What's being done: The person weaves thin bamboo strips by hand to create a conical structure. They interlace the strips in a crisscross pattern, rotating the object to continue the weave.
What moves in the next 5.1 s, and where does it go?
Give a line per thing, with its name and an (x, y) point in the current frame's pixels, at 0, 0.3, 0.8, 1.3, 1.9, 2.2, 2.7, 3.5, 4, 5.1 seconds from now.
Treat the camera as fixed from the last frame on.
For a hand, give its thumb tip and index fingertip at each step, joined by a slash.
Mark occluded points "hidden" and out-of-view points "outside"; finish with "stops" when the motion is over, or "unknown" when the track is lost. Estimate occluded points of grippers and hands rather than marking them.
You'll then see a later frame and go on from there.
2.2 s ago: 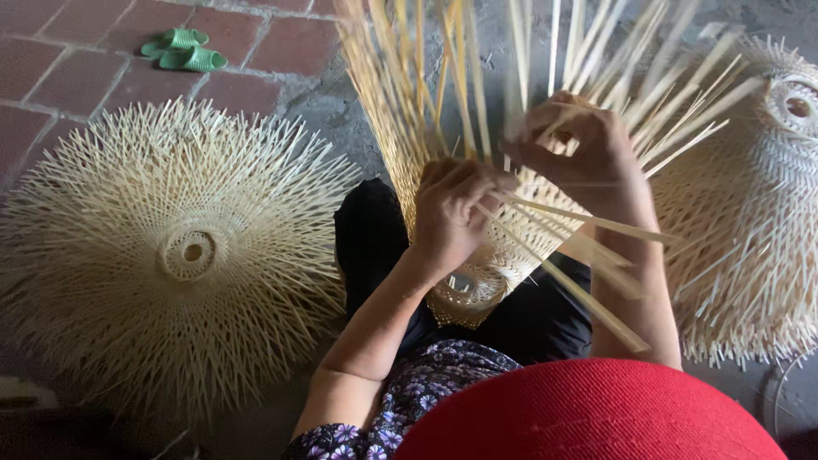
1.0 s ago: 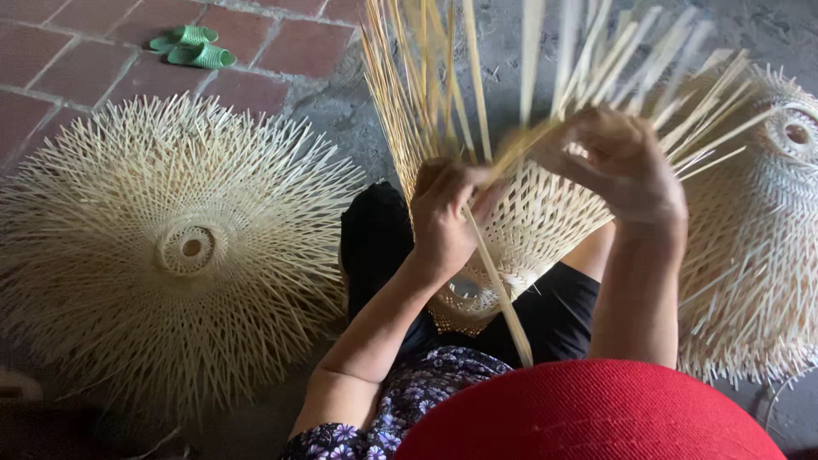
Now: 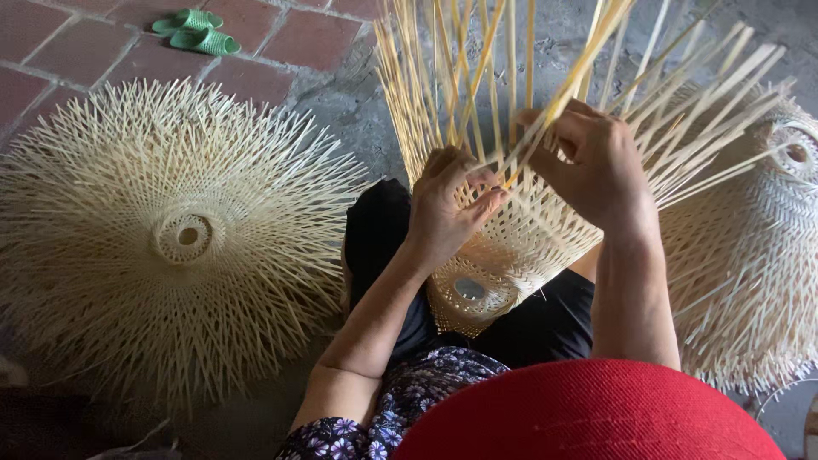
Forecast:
partly woven bamboo cone with long loose strips: (518, 204) (517, 204) (517, 201) (516, 199) (507, 194) (516, 183) (552, 183) (544, 200) (548, 204) (544, 208)
left hand: (514, 194)/(497, 168) (514, 189)/(492, 162) (502, 187)/(496, 178) (502, 184)/(490, 176) (462, 147)/(460, 139) (472, 143)/(472, 145) (529, 121)/(539, 118) (545, 217)/(538, 178) (552, 226)/(554, 193) (549, 221)/(548, 214)
right hand: (524, 148)/(530, 140) (559, 154)/(564, 152) (527, 124)/(532, 113) (521, 151)/(529, 149) (545, 111)/(551, 111) (616, 100)/(610, 102) (701, 115)/(695, 125) (628, 173)/(628, 169) (610, 155)/(610, 146) (585, 167)/(601, 149)

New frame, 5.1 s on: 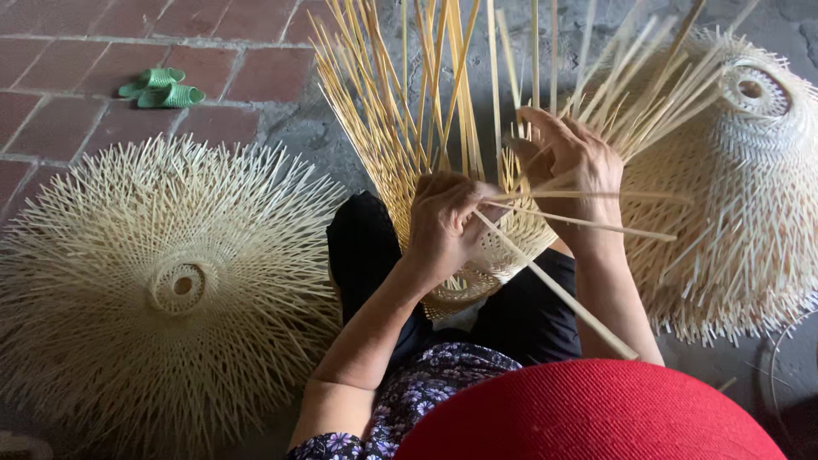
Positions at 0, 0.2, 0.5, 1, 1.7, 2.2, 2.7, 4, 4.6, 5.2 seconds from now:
partly woven bamboo cone with long loose strips: (492, 194) (485, 194) (483, 195) (477, 194) (472, 190) (477, 188) (470, 185) (472, 191) stops
left hand: (502, 206)/(496, 200) (499, 206)/(491, 194) (499, 202)/(494, 195) (492, 205)/(495, 190) (491, 189)/(473, 185) (475, 192)/(475, 178) (485, 191)/(485, 190) (466, 182)/(436, 177) (480, 183)/(459, 167) (460, 179)/(449, 166)
right hand: (521, 147)/(531, 127) (525, 162)/(533, 160) (504, 174)/(515, 169) (513, 144)/(519, 115) (528, 162)/(530, 139) (488, 135)/(496, 131) (476, 149)/(486, 127) (493, 120)/(496, 112) (490, 139)/(489, 125) (489, 122)/(508, 90)

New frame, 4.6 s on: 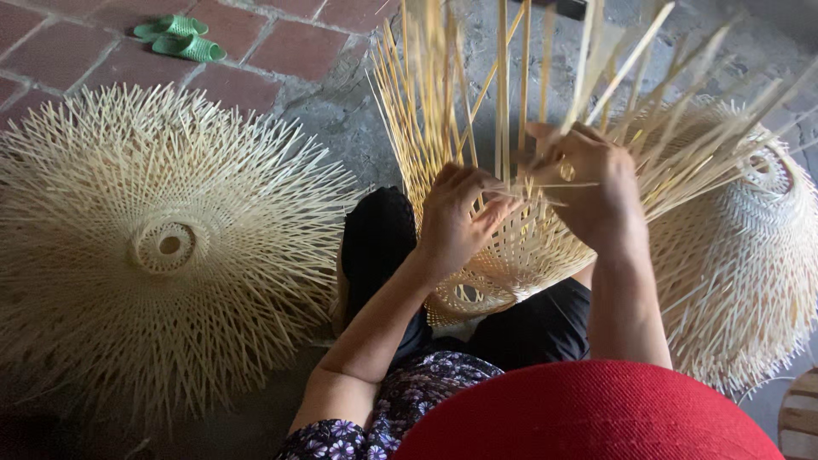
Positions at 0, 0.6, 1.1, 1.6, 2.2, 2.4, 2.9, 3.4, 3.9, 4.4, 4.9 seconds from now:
partly woven bamboo cone with long loose strips: (515, 211) (516, 209) (517, 209) (516, 209) (518, 206) (512, 210) (501, 199) (544, 196) (534, 212) (518, 218) (518, 219)
left hand: (520, 203)/(505, 183) (502, 194)/(498, 179) (504, 200)/(503, 181) (506, 206)/(506, 198) (505, 204)/(507, 198) (508, 197)/(504, 187) (456, 166)/(438, 134) (487, 172)/(468, 170) (495, 207)/(499, 191) (513, 216)/(497, 198) (523, 236)/(514, 200)
right hand: (541, 164)/(542, 150) (551, 147)/(581, 121) (533, 136)/(559, 108) (541, 150)/(554, 134) (507, 161)/(535, 129) (523, 171)/(535, 161) (538, 149)/(542, 141) (611, 154)/(620, 157) (579, 180)/(590, 168) (583, 177)/(589, 173) (565, 198)/(567, 195)

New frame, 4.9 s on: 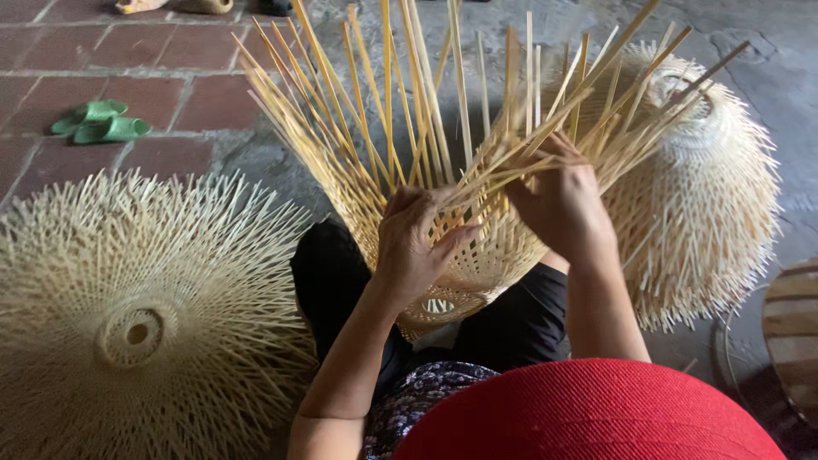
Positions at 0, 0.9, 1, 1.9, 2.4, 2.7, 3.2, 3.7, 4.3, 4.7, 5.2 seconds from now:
partly woven bamboo cone with long loose strips: (467, 215) (456, 212) (457, 213) (447, 210) (456, 210) (465, 222) (461, 217) (457, 214) (455, 227) (472, 225) (461, 218)
left hand: (474, 230)/(454, 200) (478, 218)/(467, 203) (481, 219)/(470, 207) (493, 197)/(476, 184) (484, 219)/(474, 196) (472, 219)/(464, 212) (467, 214)/(453, 208) (446, 223)/(457, 209) (451, 213)/(465, 210) (448, 215)/(438, 210) (441, 216)/(432, 204)
right hand: (505, 181)/(507, 177) (520, 193)/(527, 178) (517, 181)/(524, 169) (520, 162)/(524, 161) (523, 160)/(518, 140) (541, 155)/(510, 152) (511, 190)/(512, 171) (476, 164)/(493, 142) (441, 184)/(451, 172) (477, 189)/(481, 175) (469, 163)/(478, 139)

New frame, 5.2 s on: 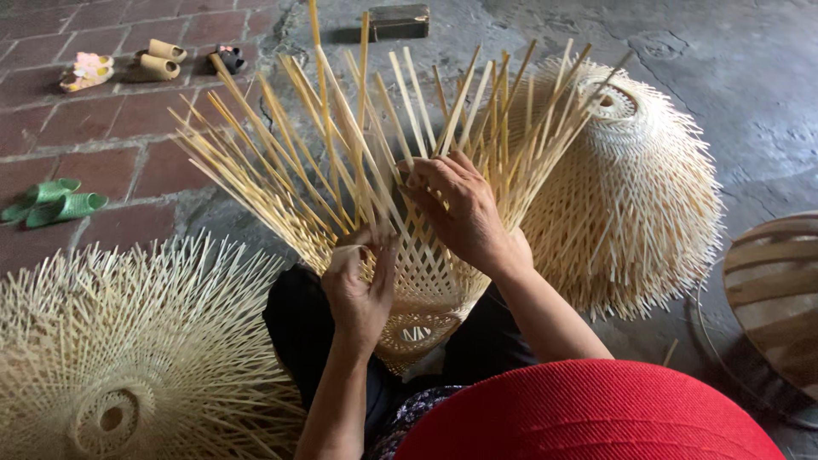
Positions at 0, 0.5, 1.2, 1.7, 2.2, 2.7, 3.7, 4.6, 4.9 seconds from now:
partly woven bamboo cone with long loose strips: (409, 243) (392, 242) (404, 236) (414, 237) (408, 236) (407, 238) (403, 240) (394, 238) (405, 238)
left hand: (392, 244)/(380, 234) (347, 228)/(342, 221) (394, 216)/(390, 212) (421, 239)/(407, 220) (430, 238)/(422, 235) (432, 237)/(423, 235) (428, 238)/(420, 239) (388, 213)/(350, 189) (389, 224)/(372, 209)
right hand: (405, 191)/(409, 168) (406, 188)/(412, 176) (483, 174)/(475, 166) (470, 174)/(473, 167) (456, 192)/(455, 182) (478, 218)/(481, 202) (430, 198)/(429, 172) (445, 178)/(454, 168) (449, 178)/(450, 166)

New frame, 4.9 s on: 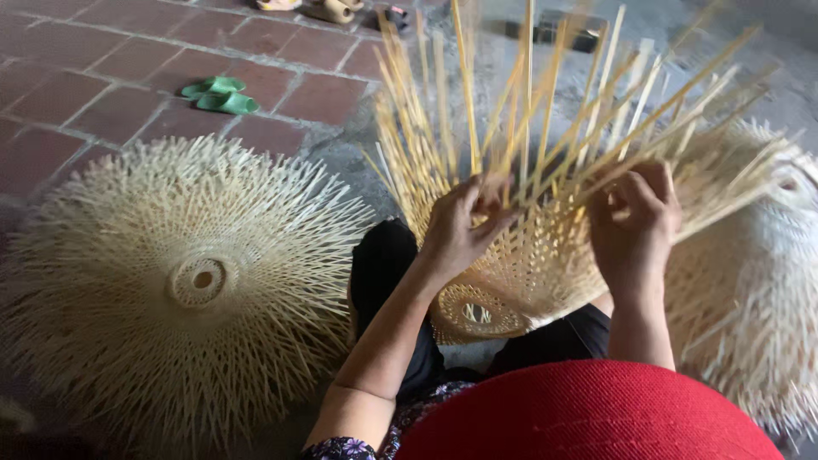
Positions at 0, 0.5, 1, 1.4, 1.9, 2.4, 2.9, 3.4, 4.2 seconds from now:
partly woven bamboo cone with long loose strips: (527, 230) (529, 231) (522, 225) (542, 244) (526, 240) (537, 234) (539, 229) (539, 229) (536, 235)
left hand: (515, 211)/(504, 192) (532, 225)/(516, 198) (526, 233)/(523, 217) (547, 245)/(539, 230) (538, 248)/(537, 234) (540, 232)/(533, 222) (546, 218)/(537, 214) (556, 227)/(539, 211) (535, 233)/(533, 229)
right hand: (598, 188)/(607, 177) (589, 184)/(604, 162) (565, 208)/(578, 182) (551, 211)/(569, 179) (554, 208)/(587, 204) (591, 216)/(614, 196) (592, 187)/(603, 187) (592, 183)/(622, 159) (557, 194)/(564, 166)

